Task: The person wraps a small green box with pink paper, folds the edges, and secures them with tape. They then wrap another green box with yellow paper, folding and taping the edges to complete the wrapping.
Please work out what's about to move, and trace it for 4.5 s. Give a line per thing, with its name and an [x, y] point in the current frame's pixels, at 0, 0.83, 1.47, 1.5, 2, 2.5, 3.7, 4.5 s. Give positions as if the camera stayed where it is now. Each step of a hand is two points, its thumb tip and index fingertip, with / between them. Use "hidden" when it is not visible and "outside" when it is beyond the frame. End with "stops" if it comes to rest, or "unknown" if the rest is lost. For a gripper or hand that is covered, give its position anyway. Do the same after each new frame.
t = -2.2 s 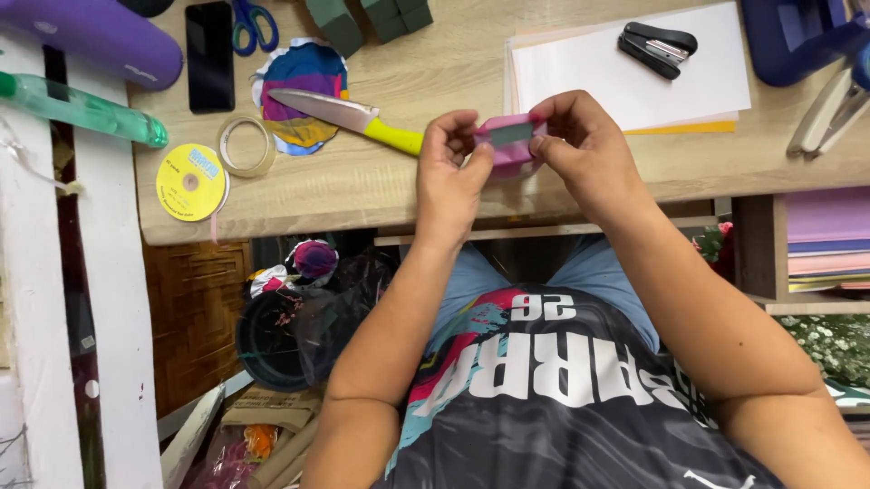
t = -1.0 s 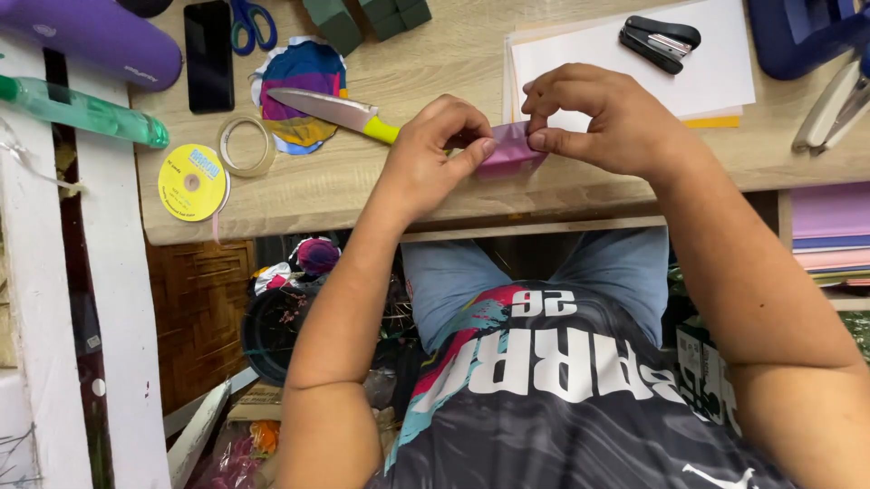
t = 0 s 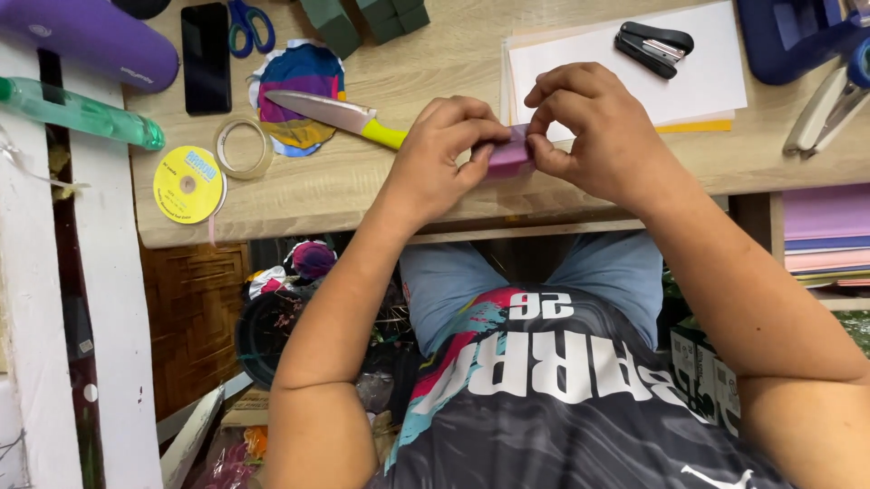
left hand: [490, 148]/[508, 137] [493, 150]/[520, 144] stops

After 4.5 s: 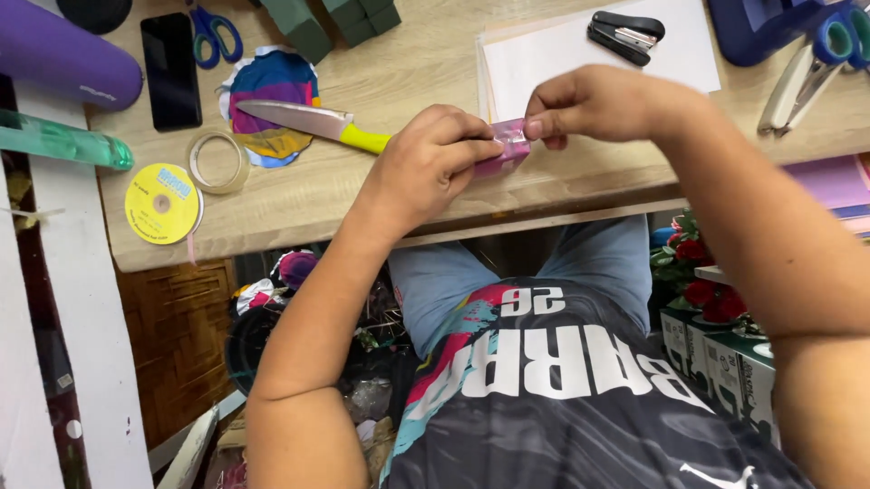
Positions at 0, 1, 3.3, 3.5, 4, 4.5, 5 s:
foam block wrapped in pink paper: [502, 145] [494, 147] [493, 147] [493, 150] [489, 149] [488, 157] [492, 158]
left hand: [478, 153]/[500, 148] [473, 152]/[490, 151] [465, 147]/[465, 137] [466, 150]/[470, 145] stops
right hand: [527, 133]/[539, 142] [498, 136]/[532, 138] outside [839, 22]/[837, 32] [667, 87]/[673, 95] [484, 139]/[501, 141] [473, 142]/[556, 124]

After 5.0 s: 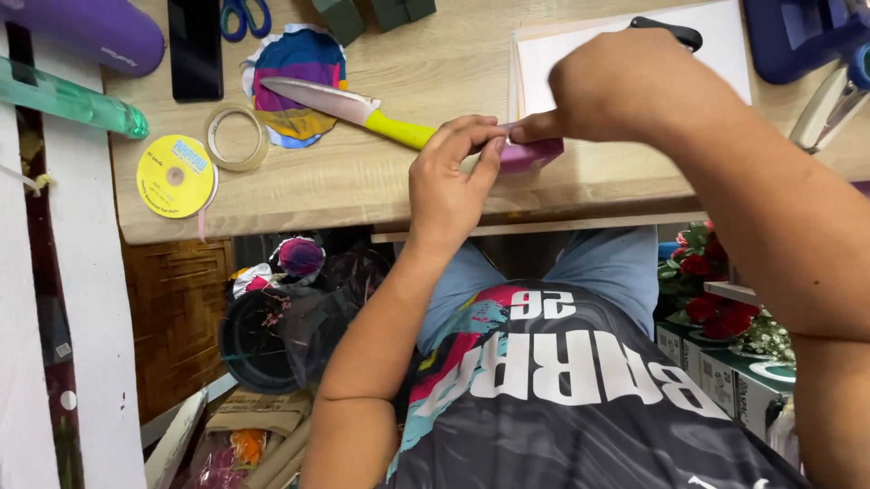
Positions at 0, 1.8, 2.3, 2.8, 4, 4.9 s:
foam block wrapped in pink paper: [527, 149] [526, 141] [526, 141] [531, 140] [562, 154] [561, 155]
left hand: [497, 139]/[502, 134] [531, 174]/[510, 121] [530, 173]/[508, 122] [521, 172]/[508, 122] [547, 177]/[542, 127] [547, 178]/[522, 119]

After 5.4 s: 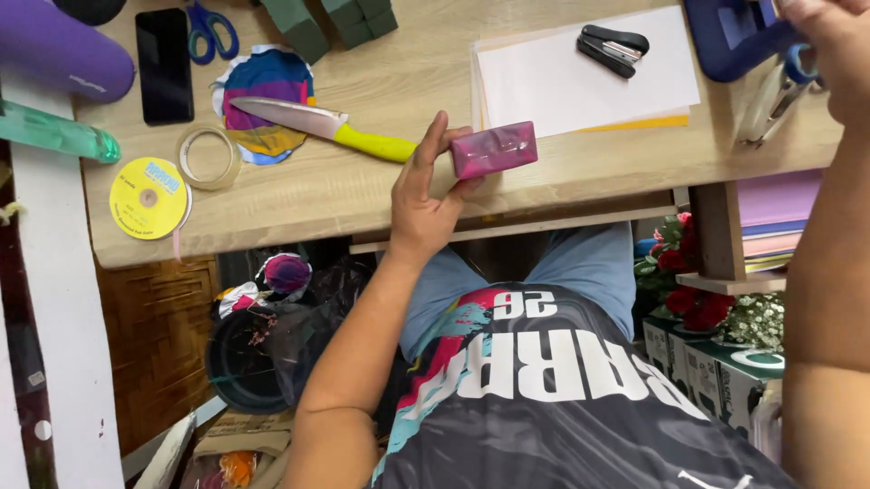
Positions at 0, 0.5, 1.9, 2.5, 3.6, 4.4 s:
foam block wrapped in pink paper: [493, 149] [483, 152] [510, 164] [514, 172] [518, 177] [508, 180]
left hand: [488, 178]/[442, 115] [468, 176]/[434, 124] [486, 189]/[481, 124] [499, 201]/[453, 118] [507, 194]/[468, 111] [478, 212]/[494, 128]

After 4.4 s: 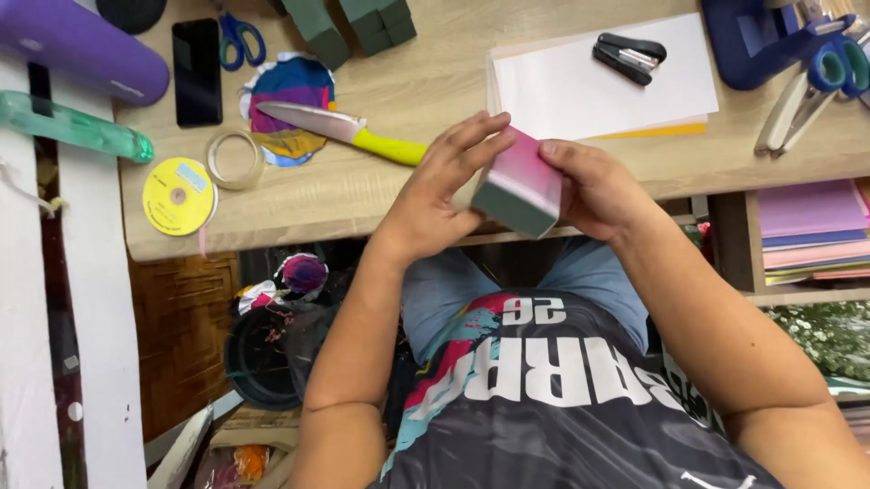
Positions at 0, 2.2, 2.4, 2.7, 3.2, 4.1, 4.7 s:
right hand: [545, 141]/[529, 153] [601, 143]/[604, 107] [620, 120]/[602, 96] [309, 259]/[277, 225] [221, 328]/[205, 300] [515, 260]/[499, 250] [462, 190]/[452, 169]

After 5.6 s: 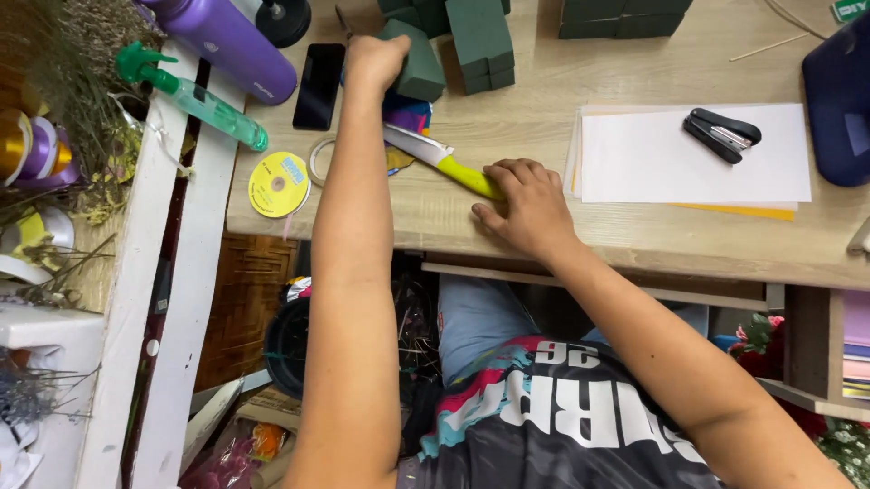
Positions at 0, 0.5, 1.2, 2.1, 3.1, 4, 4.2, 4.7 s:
green foam block: [413, 61] [382, 114] [436, 213] [432, 226] [349, 153] [372, 154] [376, 152] [441, 168]
black stapler: [720, 134] [720, 134] [720, 134] [720, 134] [720, 134] [723, 124] [742, 111] [721, 125]
pale pinkish-white paper sheet: [695, 155] [695, 155] [695, 155] [695, 155] [695, 155] [669, 142] [678, 122] [660, 138]
left hand: [405, 41]/[377, 48] [352, 131]/[362, 111] [422, 255]/[386, 179] [406, 243]/[391, 219] [347, 183]/[310, 164] [367, 184]/[330, 158] [368, 181]/[333, 154] [425, 190]/[405, 153]
right hand: [477, 209]/[488, 169] [462, 156]/[463, 142] [446, 239]/[444, 187] [454, 240]/[447, 203] [713, 149]/[760, 109] [701, 134]/[740, 121] [720, 117]/[752, 114] [699, 134]/[736, 126]

